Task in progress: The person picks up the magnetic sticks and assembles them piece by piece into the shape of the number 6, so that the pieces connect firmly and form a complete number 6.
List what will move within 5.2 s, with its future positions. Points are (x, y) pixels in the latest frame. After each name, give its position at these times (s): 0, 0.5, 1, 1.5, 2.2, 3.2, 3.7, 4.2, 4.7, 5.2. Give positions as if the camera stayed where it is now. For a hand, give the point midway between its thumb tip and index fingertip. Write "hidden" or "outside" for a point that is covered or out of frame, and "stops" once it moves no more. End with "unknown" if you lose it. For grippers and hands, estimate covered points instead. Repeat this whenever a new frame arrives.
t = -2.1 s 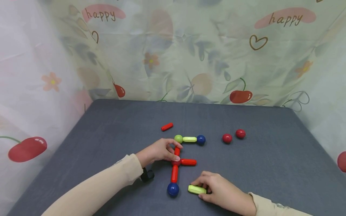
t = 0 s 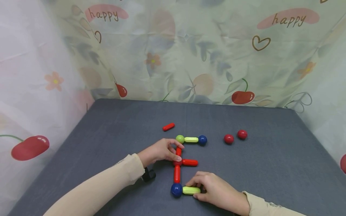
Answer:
red magnetic ball: (229, 139) (229, 139) (229, 139) (229, 139) (229, 139) (220, 143) (211, 151) (205, 158) (203, 160) (203, 161)
right hand: (189, 189) (199, 164) (224, 132) (225, 132) (223, 136) (215, 140) (206, 148) (200, 155) (199, 157) (199, 158)

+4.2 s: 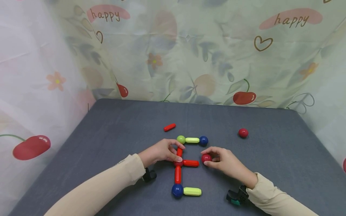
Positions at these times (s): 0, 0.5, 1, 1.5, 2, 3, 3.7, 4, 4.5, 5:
left hand: (183, 152) (183, 153) (183, 152) (183, 152) (183, 152) (183, 152) (168, 124) (166, 124) (171, 128) (169, 127)

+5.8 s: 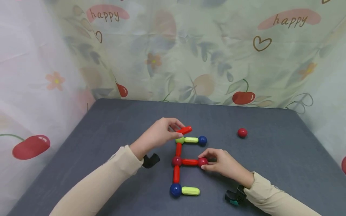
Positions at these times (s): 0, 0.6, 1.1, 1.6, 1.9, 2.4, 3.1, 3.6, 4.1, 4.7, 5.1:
red magnetic stick: (184, 131) (200, 176) (200, 180) (200, 181) (200, 181) (200, 181) (200, 181) (200, 181) (200, 181) (200, 182) (203, 178)
left hand: (184, 132) (198, 175) (198, 180) (198, 177) (192, 154) (180, 147) stops
right hand: (199, 160) (199, 160) (199, 160) (199, 160) (199, 160) (199, 160) (198, 160) (199, 157) (196, 177) (197, 180) (200, 175)

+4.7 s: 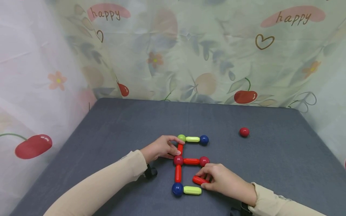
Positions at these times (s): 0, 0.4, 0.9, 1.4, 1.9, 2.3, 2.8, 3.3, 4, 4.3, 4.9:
red magnetic stick: (201, 182) (205, 177) (207, 180) (206, 176) stops
left hand: (182, 147) (182, 147) (182, 147) (182, 147) (182, 147) (182, 147) (182, 151) (181, 156) (180, 156) unknown
right hand: (198, 179) (201, 174) (204, 175) (204, 173) (204, 172) (205, 172) (205, 172) (205, 172) (213, 161) (226, 137) (239, 126)

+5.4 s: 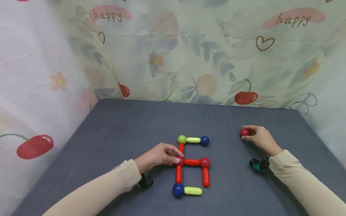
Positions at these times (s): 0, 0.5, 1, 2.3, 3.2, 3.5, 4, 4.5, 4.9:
red magnetic ball: (245, 133) (234, 138) (219, 155) (211, 193) (211, 193) (211, 193) (210, 193) stops
left hand: (181, 157) (181, 157) (181, 157) (181, 156) (190, 189) stops
right hand: (239, 132) (228, 137) (214, 153) (207, 192) (207, 192) (207, 192) (207, 191) (204, 190) (203, 183)

